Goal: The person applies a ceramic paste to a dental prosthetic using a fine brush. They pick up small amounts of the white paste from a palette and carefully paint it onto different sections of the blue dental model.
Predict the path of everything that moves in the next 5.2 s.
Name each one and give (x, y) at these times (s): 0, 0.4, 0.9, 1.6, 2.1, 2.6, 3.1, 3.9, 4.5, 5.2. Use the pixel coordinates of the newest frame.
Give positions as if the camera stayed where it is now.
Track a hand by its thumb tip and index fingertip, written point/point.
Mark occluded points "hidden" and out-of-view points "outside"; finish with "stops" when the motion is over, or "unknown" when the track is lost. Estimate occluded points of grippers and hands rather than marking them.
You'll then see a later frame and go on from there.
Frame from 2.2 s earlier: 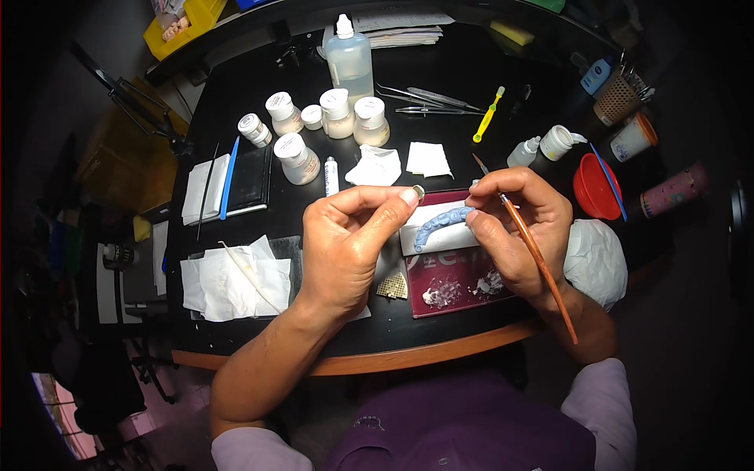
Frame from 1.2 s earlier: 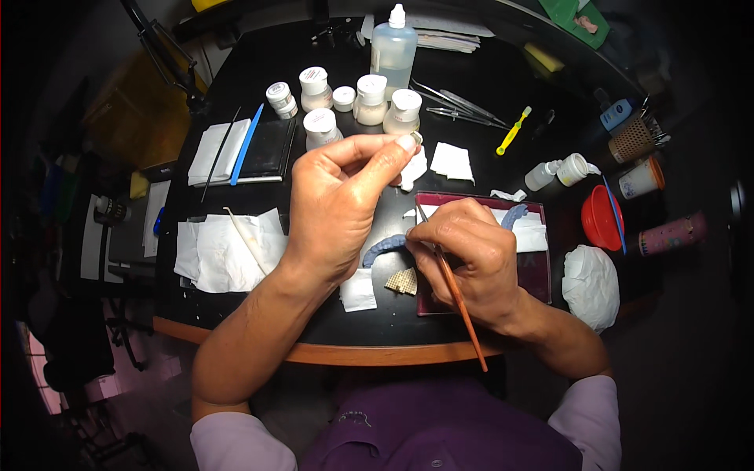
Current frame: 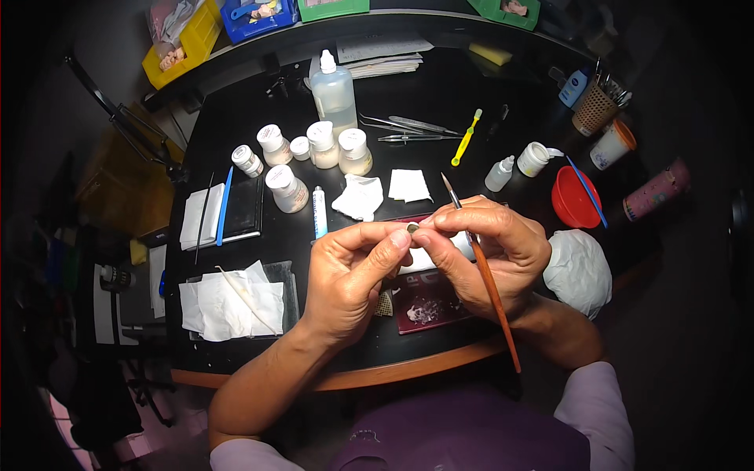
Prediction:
fine brush with orange wooden handle: (485, 273) (486, 270) (489, 275) (496, 283) (490, 286) (488, 283) (485, 283) (622, 196) (639, 227) (611, 251)
small dental crown: (412, 227) (412, 225) (417, 235) (396, 225) (401, 222) (401, 224) (401, 224) (382, 221) (394, 221) (406, 229)
left hand: (397, 239)/(412, 234) (396, 234)/(413, 233) (409, 255)/(414, 233) (387, 235)/(404, 224) (388, 229)/(410, 219) (387, 230)/(410, 225) (387, 231)/(411, 228) (371, 233)/(386, 220) (389, 232)/(399, 220) (394, 240)/(413, 227)
right hand: (424, 237)/(438, 222) (422, 234)/(439, 217) (427, 241)/(441, 227) (468, 267)/(462, 234) (455, 261)/(451, 252) (445, 258)/(449, 254) (446, 261)/(447, 250) (585, 162)/(592, 152) (612, 219)/(612, 212) (585, 230)/(578, 221)

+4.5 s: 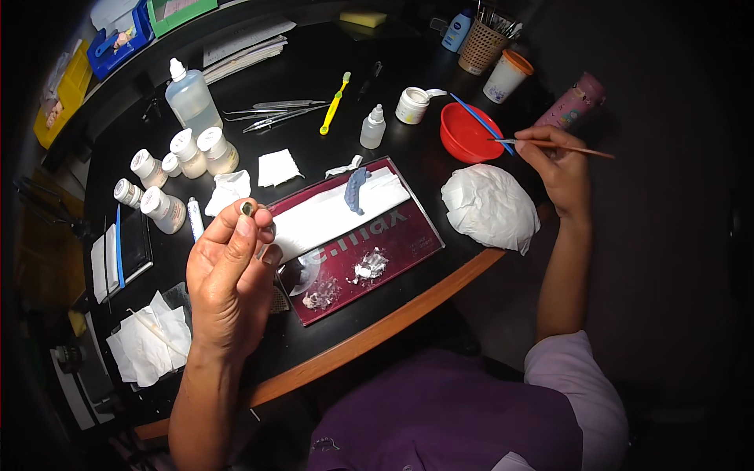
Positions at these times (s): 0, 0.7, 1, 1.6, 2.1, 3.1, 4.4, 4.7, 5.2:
fine brush with orange wooden handle: (551, 145) (517, 171) (405, 203) (375, 203) (376, 208) (399, 225) (397, 308) stops
small dental crown: (247, 208) (256, 212) (278, 225) (285, 229) (284, 222) (243, 193) (262, 204) stops
left hand: (243, 222)/(255, 206) (244, 229)/(265, 208) (270, 240)/(284, 220) (272, 237)/(289, 227) (269, 240)/(282, 226) (231, 200)/(241, 194) (257, 216)/(261, 205) (255, 212)/(260, 204) (261, 215)/(263, 207)
right hand: (517, 144)/(516, 136) (476, 156)/(464, 148) (330, 229)/(327, 198) (305, 228)/(300, 199) (296, 232)/(307, 206) (387, 214)/(362, 187) (367, 305)/(362, 301) stops

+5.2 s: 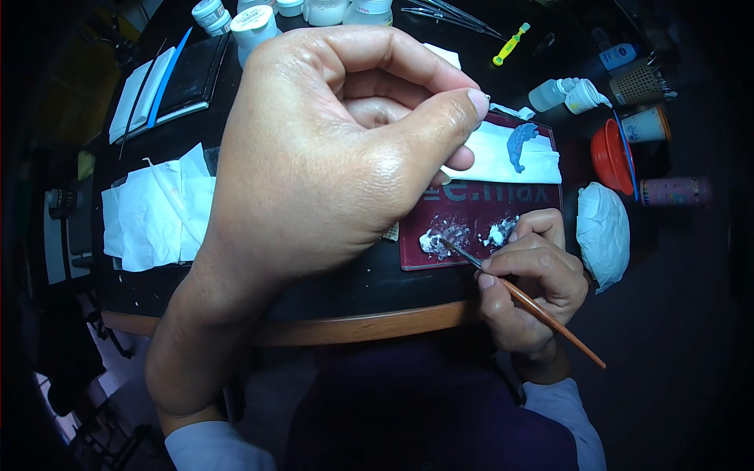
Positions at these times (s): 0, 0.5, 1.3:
fine brush with orange wooden handle: (524, 300) (524, 300) (601, 261)
small dental crown: (487, 98) (487, 98) (497, 135)
left hand: (480, 107)/(469, 98) (484, 106)/(470, 95) (484, 128)/(479, 123)
right hand: (485, 277)/(489, 272) (485, 280)/(488, 273) (561, 223)/(581, 193)

